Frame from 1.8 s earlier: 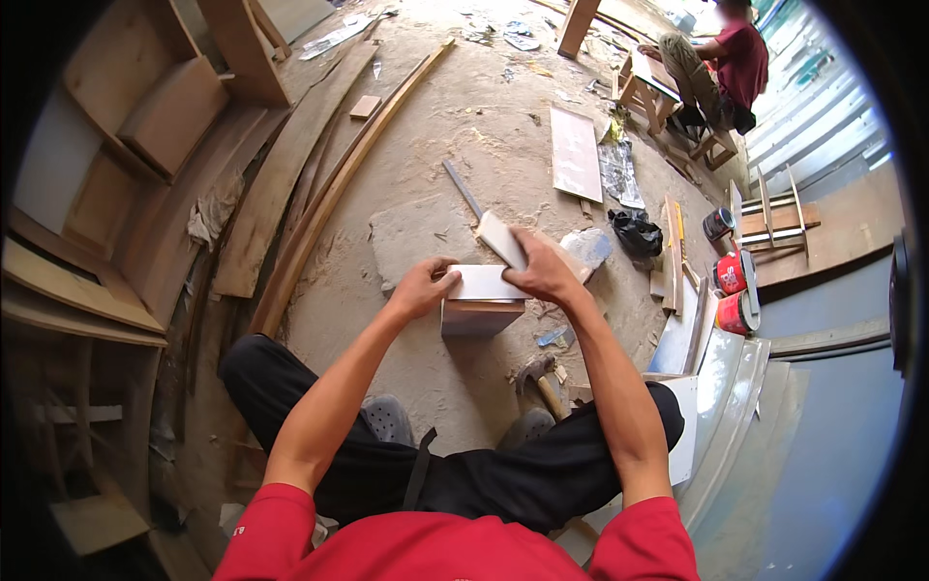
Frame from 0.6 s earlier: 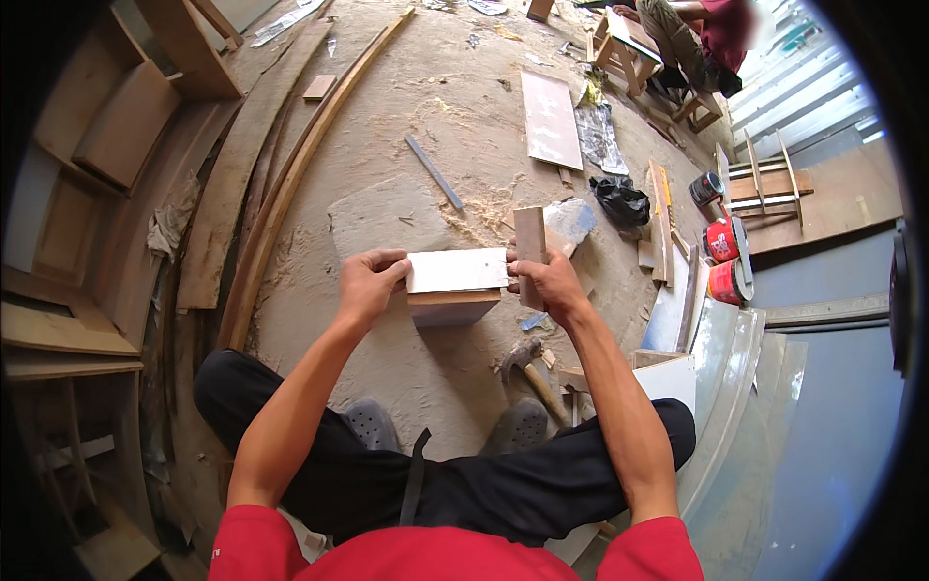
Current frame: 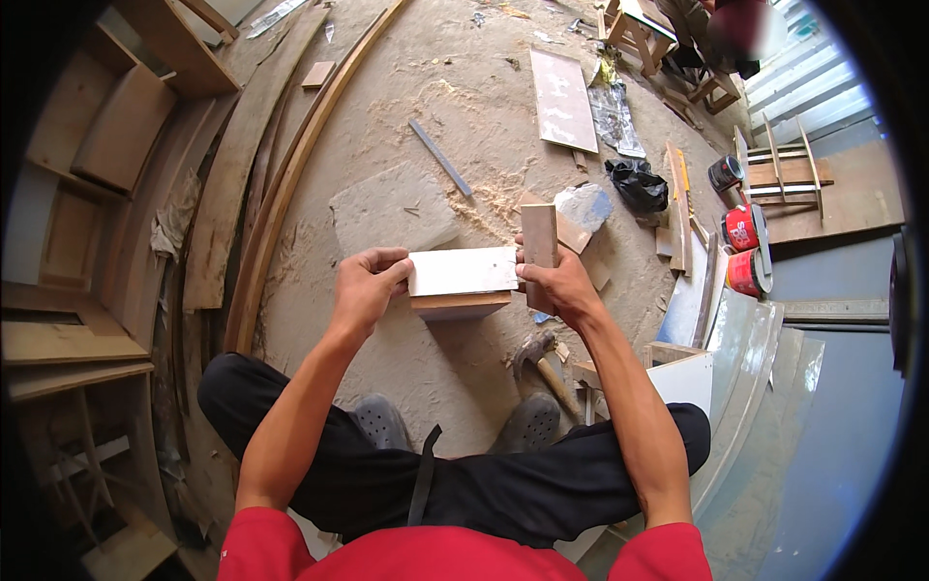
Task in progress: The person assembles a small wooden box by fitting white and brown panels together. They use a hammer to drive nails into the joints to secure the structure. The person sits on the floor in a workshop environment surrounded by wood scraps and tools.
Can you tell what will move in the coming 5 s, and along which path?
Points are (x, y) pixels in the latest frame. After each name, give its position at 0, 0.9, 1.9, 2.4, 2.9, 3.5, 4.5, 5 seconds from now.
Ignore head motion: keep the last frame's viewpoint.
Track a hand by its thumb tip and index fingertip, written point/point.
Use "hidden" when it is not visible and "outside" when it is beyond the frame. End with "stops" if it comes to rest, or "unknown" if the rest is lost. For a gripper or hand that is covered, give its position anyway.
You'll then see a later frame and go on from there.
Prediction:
white panel with a chipped end: (463, 270) (465, 274) (389, 192) (351, 317) (395, 345) (400, 344) stops
panel with one brown and one white face: (540, 253) (540, 259) (580, 238) (458, 268) (467, 268) (468, 274) stops
left hand: (408, 261)/(407, 255) (411, 262)/(409, 257) (338, 201)/(344, 202) (340, 242)/(339, 255) (410, 272)/(406, 273) (413, 279)/(406, 279) stops
right hand: (517, 272)/(518, 242) (519, 273)/(519, 251) (611, 203)/(550, 213) (463, 294)/(468, 242) (521, 257)/(521, 255) (517, 277)/(512, 273) (520, 279)/(515, 273) (519, 284)/(514, 272)

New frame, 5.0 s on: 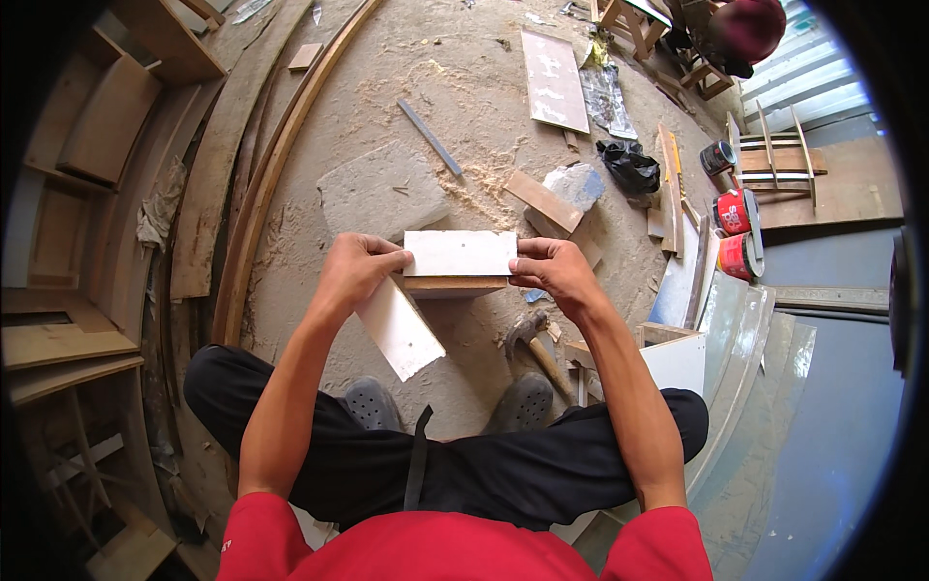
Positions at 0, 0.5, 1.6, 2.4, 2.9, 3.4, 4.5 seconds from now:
white panel with a chipped end: (398, 327) (399, 327) (372, 336) (354, 331) (349, 330) (350, 334) (358, 341)
panel with one brown and one white face: (460, 253) (461, 254) (460, 252) (460, 255) (464, 262) (463, 276) (465, 278)
left hand: (408, 258)/(400, 259) (407, 258)/(400, 260) (419, 267)/(397, 232) (413, 289)/(406, 233) (410, 289)/(410, 238) (407, 300)/(410, 251) (408, 307)/(409, 249)
right hand: (512, 262)/(506, 250) (512, 263)/(506, 250) (496, 287)/(498, 218) (498, 284)/(502, 229) (510, 289)/(506, 239) (512, 304)/(508, 249) (511, 310)/(516, 254)

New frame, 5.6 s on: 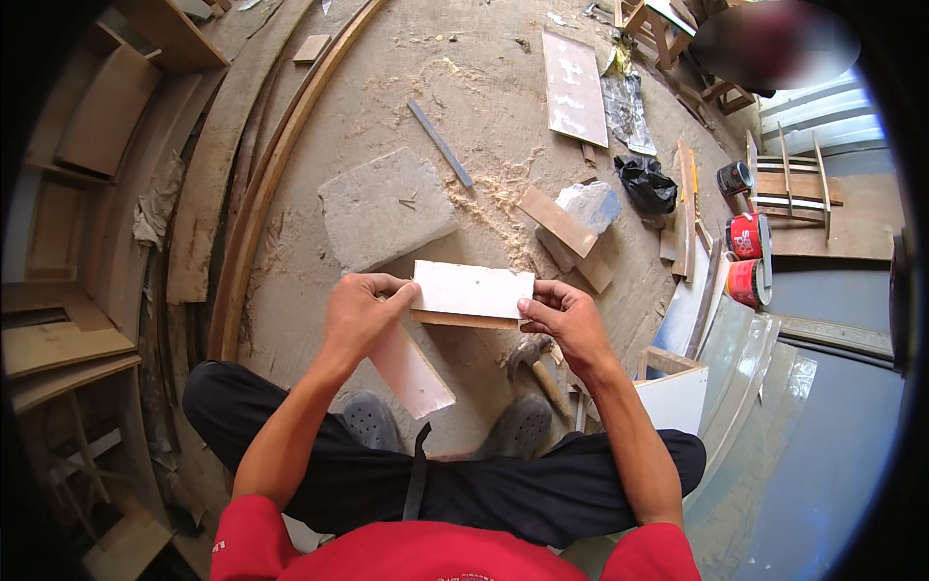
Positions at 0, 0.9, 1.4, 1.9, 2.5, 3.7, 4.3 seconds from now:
left hand: (413, 290)/(406, 286) (418, 287)/(414, 281) (414, 276)/(410, 272) (406, 265)/(404, 268) (410, 290)/(406, 275) stops
right hand: (521, 303)/(519, 288) (522, 296)/(521, 288) (518, 283)/(519, 271) (526, 289)/(527, 271) (517, 304)/(519, 293) (523, 294)/(522, 282) (523, 296)/(519, 284)

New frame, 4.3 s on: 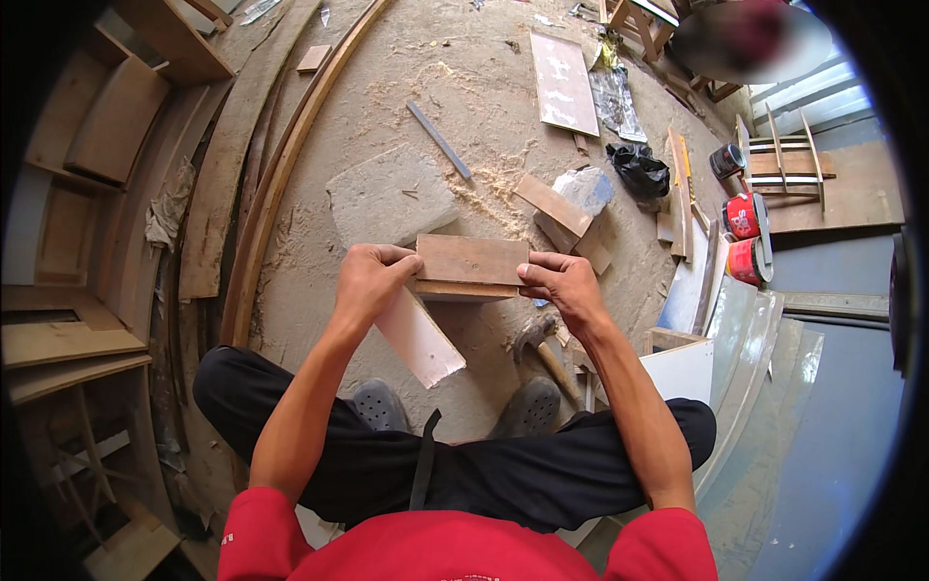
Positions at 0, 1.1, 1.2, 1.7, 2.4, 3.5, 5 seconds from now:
white panel with a chipped end: (420, 336) (402, 342) (379, 351) (413, 358) stops
left hand: (416, 260)/(413, 255) (393, 237)/(384, 260) (383, 251)/(369, 277) (407, 304)/(398, 318) (405, 195)/(411, 190) (408, 190)/(408, 189) (413, 219)/(414, 222)
right hand: (522, 268)/(518, 260) (542, 231)/(527, 247) (555, 240)/(548, 255) (538, 328)/(546, 320) (538, 338)/(545, 331) (535, 348)/(542, 333) (466, 285)/(474, 228)

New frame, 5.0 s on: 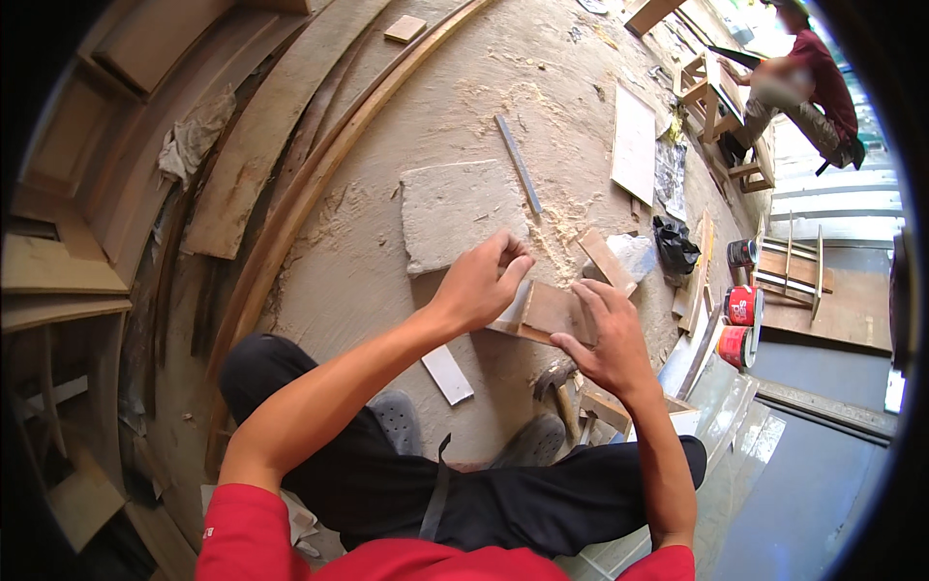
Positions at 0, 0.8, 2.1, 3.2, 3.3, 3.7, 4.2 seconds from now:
left hand: (527, 261)/(519, 261) (533, 267)/(527, 261) (532, 269)/(532, 268) (568, 282)/(572, 270) (566, 285)/(572, 273) (554, 270)/(552, 257) (545, 271)/(540, 262)
right hand: (558, 338)/(579, 288) (565, 349)/(576, 290) (558, 329)/(573, 281) (589, 289)/(586, 282) (587, 288)/(585, 282) (577, 295)/(575, 287) (548, 327)/(555, 302)

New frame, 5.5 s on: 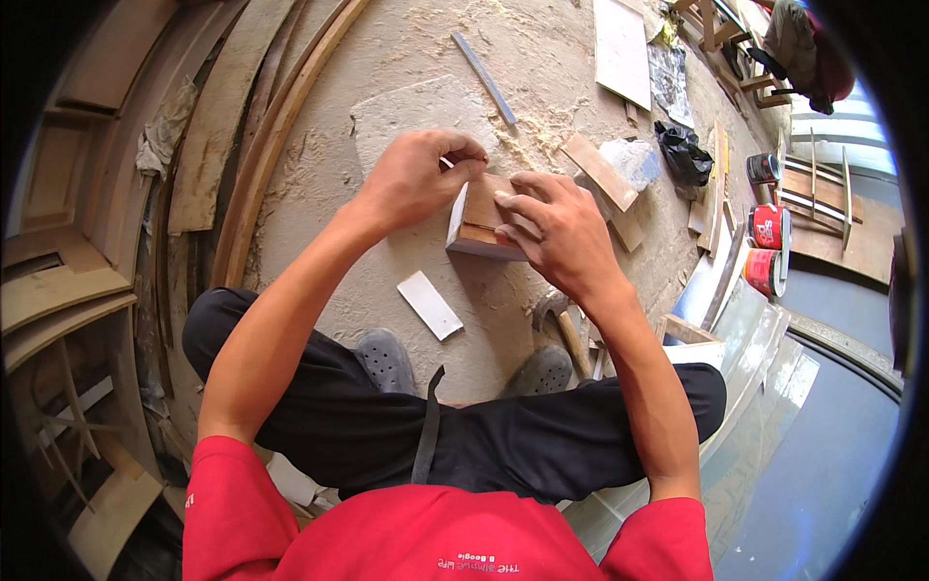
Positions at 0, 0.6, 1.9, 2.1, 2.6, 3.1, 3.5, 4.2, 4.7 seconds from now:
panel with one brown and one white face: (502, 208) hidden (523, 211) (529, 211) (529, 215) (530, 220) (531, 221) (527, 219) (513, 227)

